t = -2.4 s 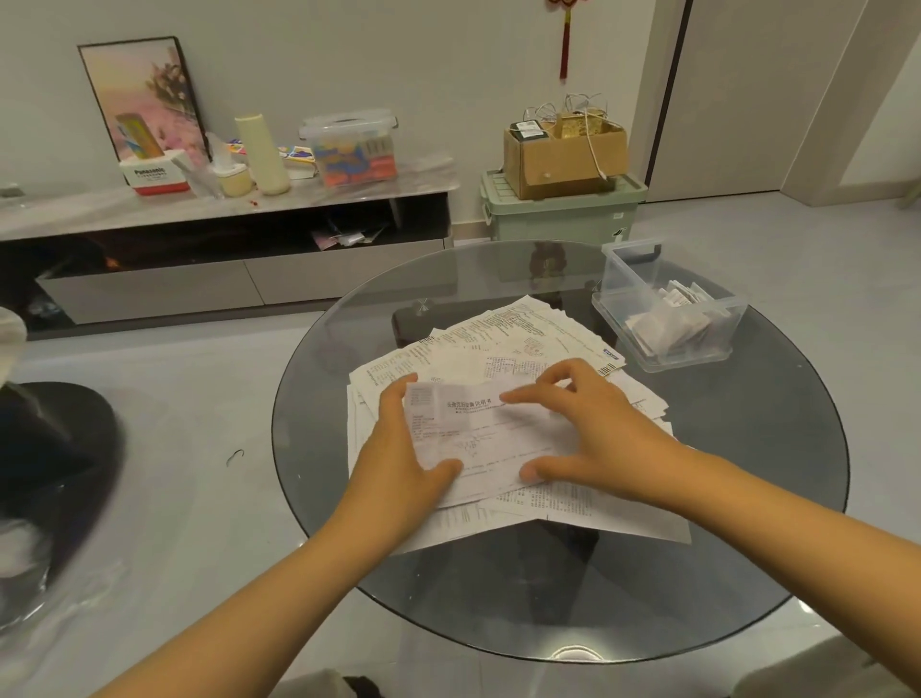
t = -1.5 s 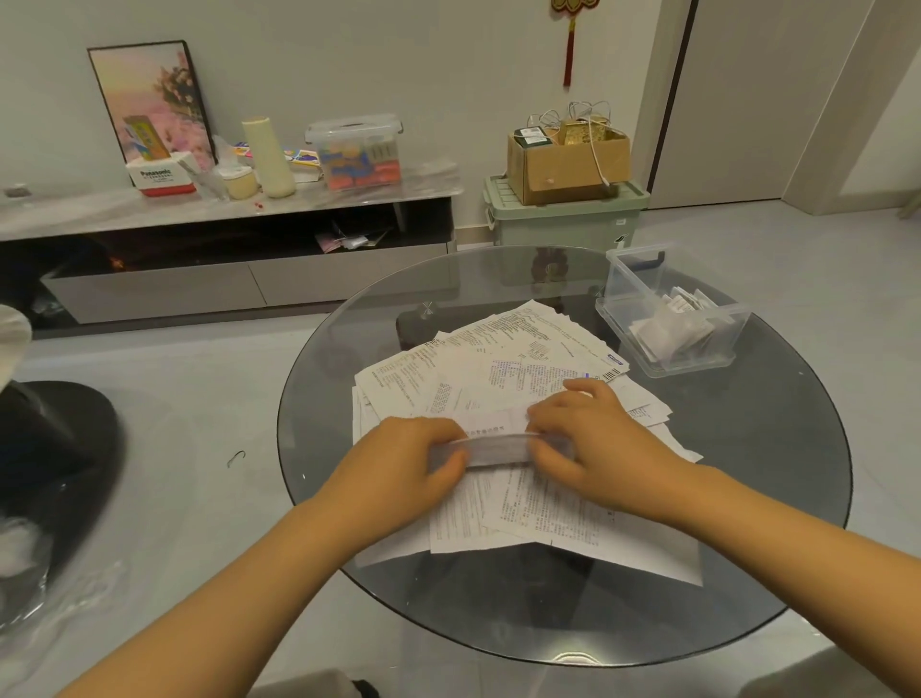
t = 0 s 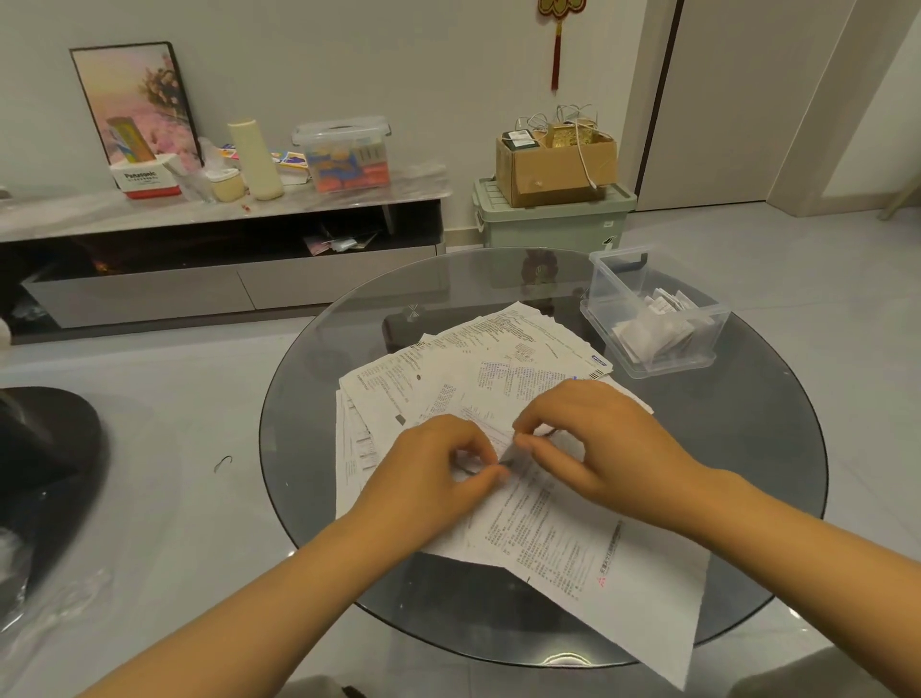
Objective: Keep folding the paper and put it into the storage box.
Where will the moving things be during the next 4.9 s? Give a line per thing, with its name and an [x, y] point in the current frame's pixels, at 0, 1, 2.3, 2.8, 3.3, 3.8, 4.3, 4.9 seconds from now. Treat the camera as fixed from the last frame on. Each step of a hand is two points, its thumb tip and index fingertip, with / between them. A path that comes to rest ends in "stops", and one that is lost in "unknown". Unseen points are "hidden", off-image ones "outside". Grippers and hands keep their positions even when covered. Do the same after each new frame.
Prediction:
small white printed leaflet: [504, 449] [479, 462] [450, 433] [455, 412] [572, 335] [716, 259] [713, 273] [689, 302]
left hand: [509, 467]/[496, 460] [503, 468]/[486, 439] [451, 432]/[443, 410] [456, 395]/[451, 407] [560, 313]/[571, 315] [658, 262]/[685, 266] [686, 294]/[696, 307] [672, 292]/[689, 305]
right hand: [517, 437]/[515, 441] [486, 463]/[465, 437] [459, 408]/[449, 401] [456, 408]/[454, 406] [582, 322]/[565, 327] [735, 257]/[727, 259] [730, 268]/[726, 264] [699, 284]/[710, 287]

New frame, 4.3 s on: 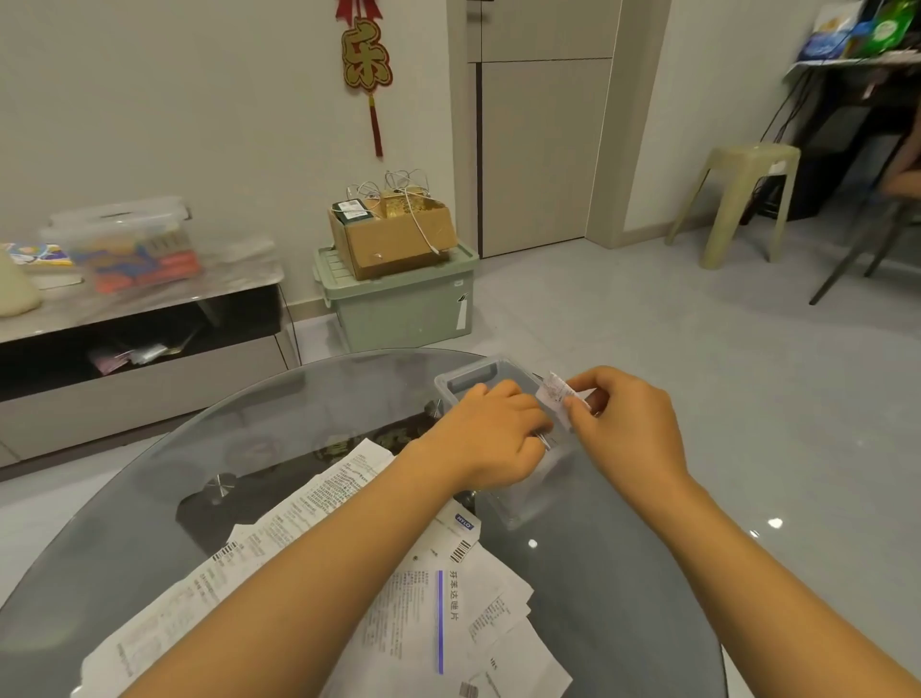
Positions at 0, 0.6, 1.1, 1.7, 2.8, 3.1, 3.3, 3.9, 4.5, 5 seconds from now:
small white printed leaflet: [558, 397] [542, 421] hidden hidden hidden hidden hidden hidden hidden hidden
left hand: [537, 431]/[551, 426] [522, 430]/[543, 426] [540, 431]/[560, 433] [533, 414]/[557, 399] outside/[442, 651] outside/[422, 677] outside outside outside outside/[379, 640]
right hand: [573, 392]/[568, 385] [548, 402]/[559, 400] [593, 416]/[572, 418] [565, 414]/[554, 403] outside outside/[468, 664] outside outside outside/[437, 697] outside/[398, 638]

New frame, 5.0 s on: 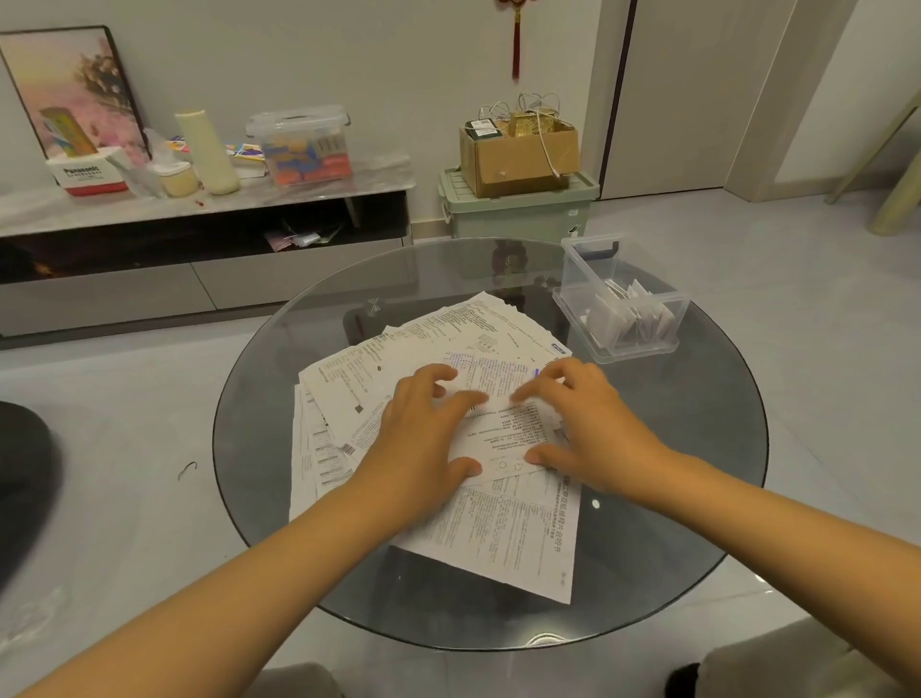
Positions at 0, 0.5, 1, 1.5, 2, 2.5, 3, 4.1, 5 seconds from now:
white leaflet with red logo: [504, 439] [505, 433] [495, 416] [485, 440] [481, 445] [494, 416] [519, 414] [571, 292] [661, 269]
left hand: [488, 451]/[492, 380] [496, 427]/[496, 434] [481, 429]/[470, 390] [487, 460]/[487, 427] [490, 445]/[491, 425] [491, 423]/[494, 404] [514, 423]/[507, 396] [565, 283]/[569, 298] [653, 274]/[664, 300]
right hand: [517, 449]/[503, 387] [512, 436]/[508, 433] [506, 424]/[506, 388] [500, 432]/[488, 422] [471, 438]/[476, 416] [509, 421]/[520, 427] [517, 429]/[523, 382] [593, 285]/[583, 298] [686, 262]/[680, 272]

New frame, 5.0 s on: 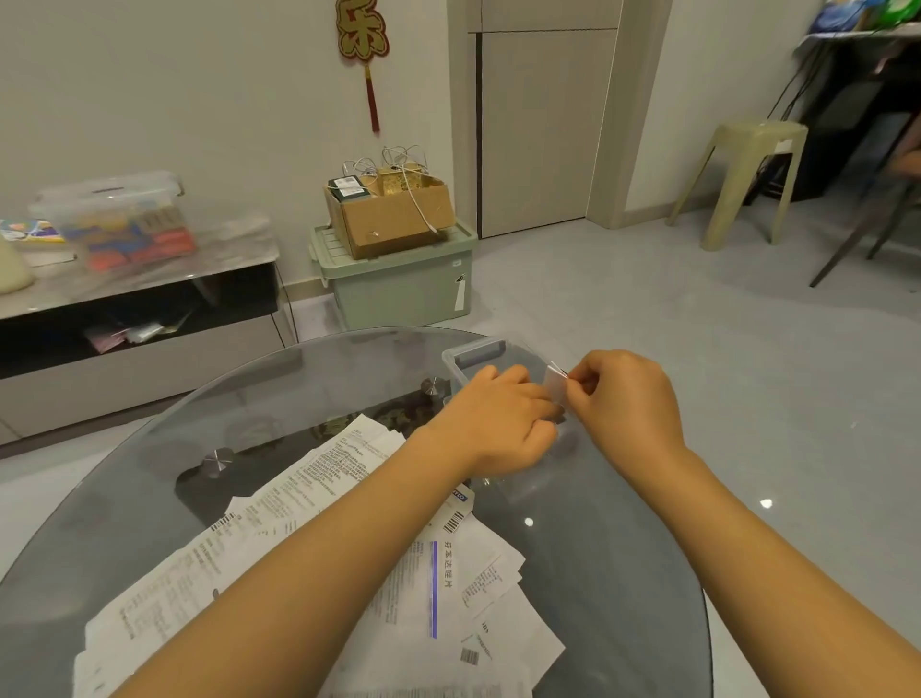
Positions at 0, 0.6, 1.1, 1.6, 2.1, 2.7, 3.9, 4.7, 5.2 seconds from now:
white leaflet with round blue logo: outside outside outside outside outside [406, 667] [377, 610] [375, 624] [377, 625]
left hand: [550, 411]/[564, 413] [537, 411]/[550, 412] [548, 410]/[565, 405] [527, 427]/[552, 389] outside/[411, 636] outside/[394, 691] outside outside/[340, 660] outside
right hand: [580, 376]/[575, 384] [571, 381]/[563, 381] [594, 379]/[568, 376] [572, 388]/[553, 377] [460, 652]/[439, 641] outside outside/[367, 629] outside/[357, 645] outside

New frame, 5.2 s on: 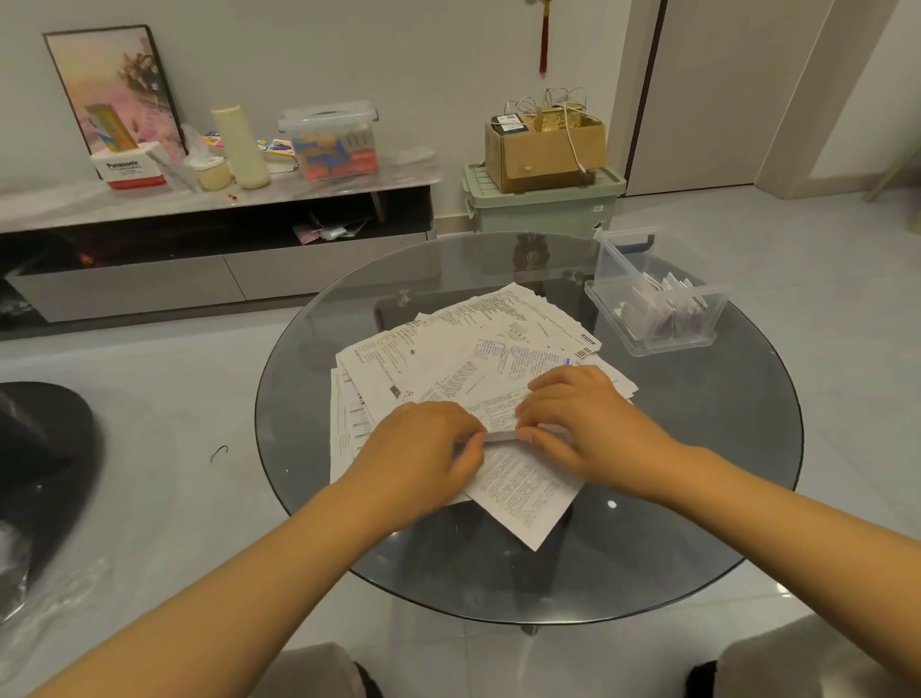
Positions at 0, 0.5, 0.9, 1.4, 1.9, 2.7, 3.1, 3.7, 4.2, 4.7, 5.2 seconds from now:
white leaflet with round blue logo: [499, 435] [496, 427] [493, 428] [526, 455] [532, 470] [477, 426] [476, 434] [541, 363] [637, 277] [699, 274] [684, 294]
left hand: [488, 426]/[488, 434] [498, 446]/[486, 395] [471, 448]/[470, 390] [501, 452]/[516, 437] [541, 475]/[530, 452] [475, 428]/[466, 372] [462, 426]/[452, 390] [515, 346]/[514, 333] [598, 247]/[598, 239] [702, 262]/[688, 297] [686, 269]/[685, 297]
right hand: [517, 429]/[511, 431] [496, 438]/[498, 386] [525, 428]/[500, 394] [536, 471]/[516, 435] [547, 452]/[537, 450] [490, 441]/[476, 408] [479, 452]/[476, 428] [556, 337]/[555, 320] [677, 245]/[656, 234] [729, 260]/[713, 248] [703, 259]/[690, 280]

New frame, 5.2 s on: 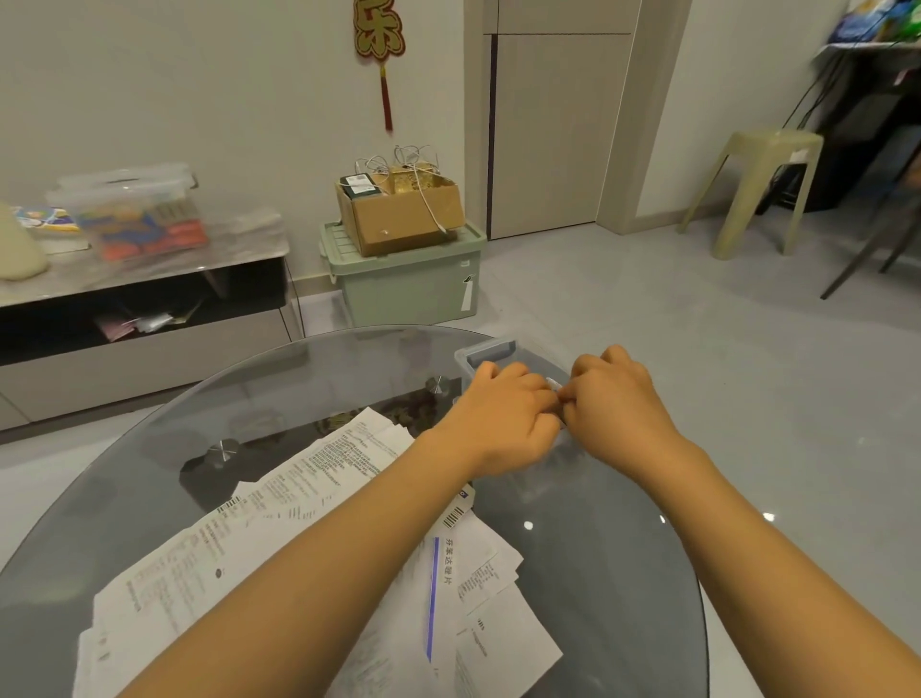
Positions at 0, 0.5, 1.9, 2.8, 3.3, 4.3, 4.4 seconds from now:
white leaflet with black text: [396, 645] [396, 645] [393, 618] [391, 622] [384, 594] [380, 577] [379, 574]
left hand: [552, 408]/[556, 420] [562, 413]/[577, 421] outside outside outside outside/[344, 688] outside
right hand: [566, 382]/[558, 400] [624, 388]/[581, 389] outside outside outside outside/[335, 688] outside/[338, 691]

